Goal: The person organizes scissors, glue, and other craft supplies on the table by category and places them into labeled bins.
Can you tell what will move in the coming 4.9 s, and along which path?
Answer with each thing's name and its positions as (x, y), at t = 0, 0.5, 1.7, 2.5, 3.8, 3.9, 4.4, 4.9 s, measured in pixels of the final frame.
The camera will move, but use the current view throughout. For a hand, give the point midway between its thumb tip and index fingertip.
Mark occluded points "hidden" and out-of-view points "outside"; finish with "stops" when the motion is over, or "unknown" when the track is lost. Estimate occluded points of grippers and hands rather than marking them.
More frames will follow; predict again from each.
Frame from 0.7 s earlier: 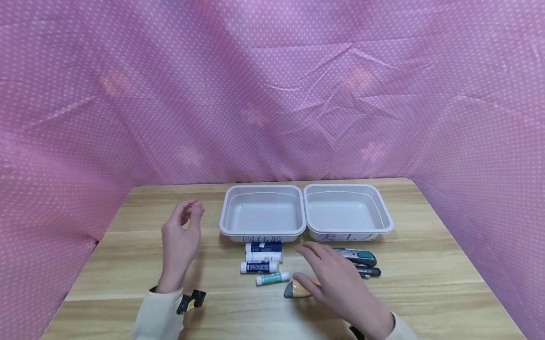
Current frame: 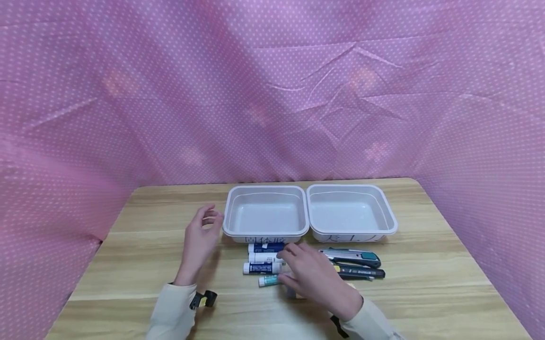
small green and white glue stick: (273, 280) (273, 280) (274, 281) (275, 280) (273, 261) (273, 258) (275, 244) (279, 227)
left hand: (215, 210) (224, 214) stops
right hand: (273, 266) (272, 271) (275, 274) (279, 275) (274, 263) (275, 259) (278, 244) (281, 230)

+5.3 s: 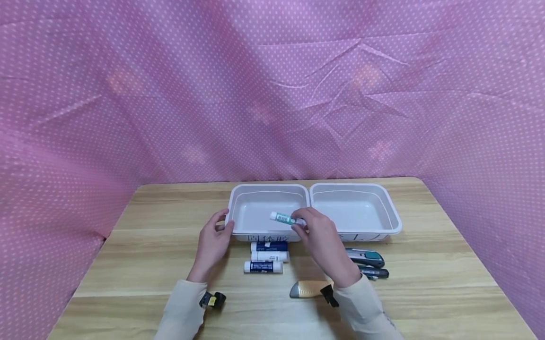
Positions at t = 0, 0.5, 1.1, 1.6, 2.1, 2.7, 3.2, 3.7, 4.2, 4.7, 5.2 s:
small green and white glue stick: (288, 219) (288, 221) (288, 224) (283, 231) stops
right hand: (288, 223) (288, 224) (289, 227) (290, 228) (290, 228) (287, 230) (282, 237) (273, 247) (268, 255) (267, 259) (269, 260)

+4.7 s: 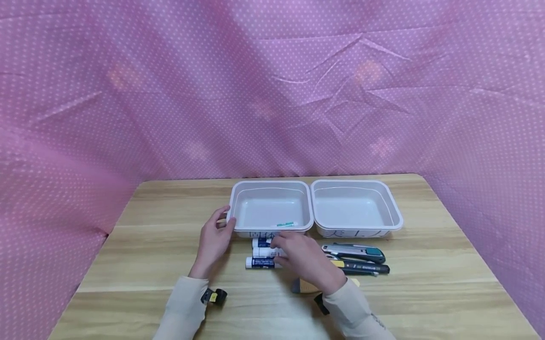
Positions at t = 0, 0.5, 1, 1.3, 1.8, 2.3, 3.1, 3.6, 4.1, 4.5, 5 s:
navy glue stick with white ends: (265, 263) (265, 263) (265, 263) (265, 263) (263, 264) (262, 266) (259, 263) (260, 257) (260, 253) (262, 246) (267, 232)
right hand: (268, 254) (270, 255) (270, 259) (269, 261) (268, 264) (266, 265) (264, 262) (264, 256) (266, 253) (267, 248) (273, 237)

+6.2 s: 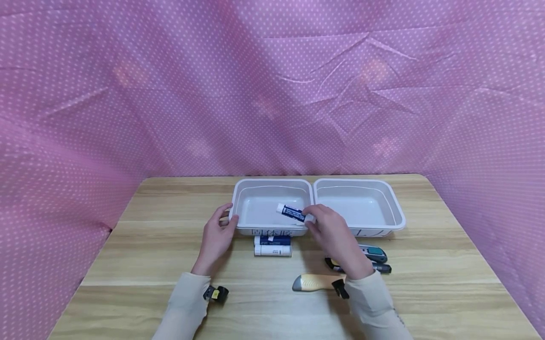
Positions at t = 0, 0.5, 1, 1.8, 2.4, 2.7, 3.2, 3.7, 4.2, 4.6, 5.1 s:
white glue stick: (272, 250) (272, 250) (272, 250) (272, 250) (272, 250) (272, 250) (272, 250) (270, 288) (270, 290) (269, 287) (270, 281)
right hand: (301, 219) (299, 220) (300, 221) (297, 221) (287, 231) (277, 245) (268, 270) (266, 285) (267, 290) (268, 285) (268, 274)

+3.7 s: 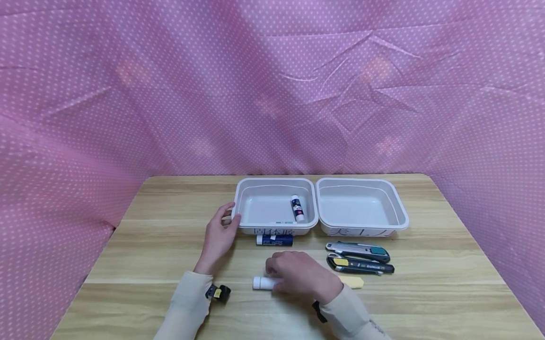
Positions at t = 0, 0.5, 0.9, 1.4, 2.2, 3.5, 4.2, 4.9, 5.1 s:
white glue stick: (272, 283) (273, 285) (272, 283) (273, 276) (274, 247) (289, 218) (294, 213) stops
right hand: (268, 284) (269, 289) (271, 284) (270, 273) (272, 249) (286, 221) (291, 217) stops

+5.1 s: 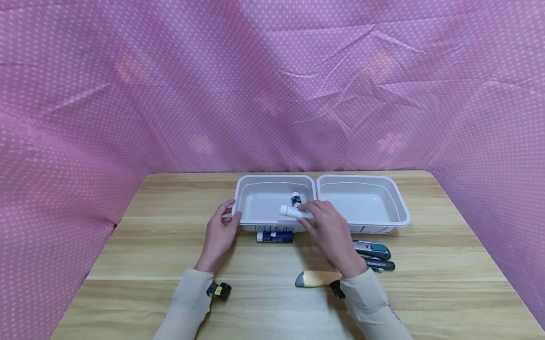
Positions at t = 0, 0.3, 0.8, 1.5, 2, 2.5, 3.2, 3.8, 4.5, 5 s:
white glue stick: (297, 212) (298, 213) (278, 208) stops
navy glue stick with white cap: (275, 237) (275, 237) (275, 237) (275, 237) (275, 237) (275, 237) (274, 239) (274, 243) (274, 247) (275, 252)
right hand: (294, 215) (294, 215) (296, 216) (290, 220) (277, 237) (274, 248) (274, 251) (276, 250) (276, 252) (280, 254)

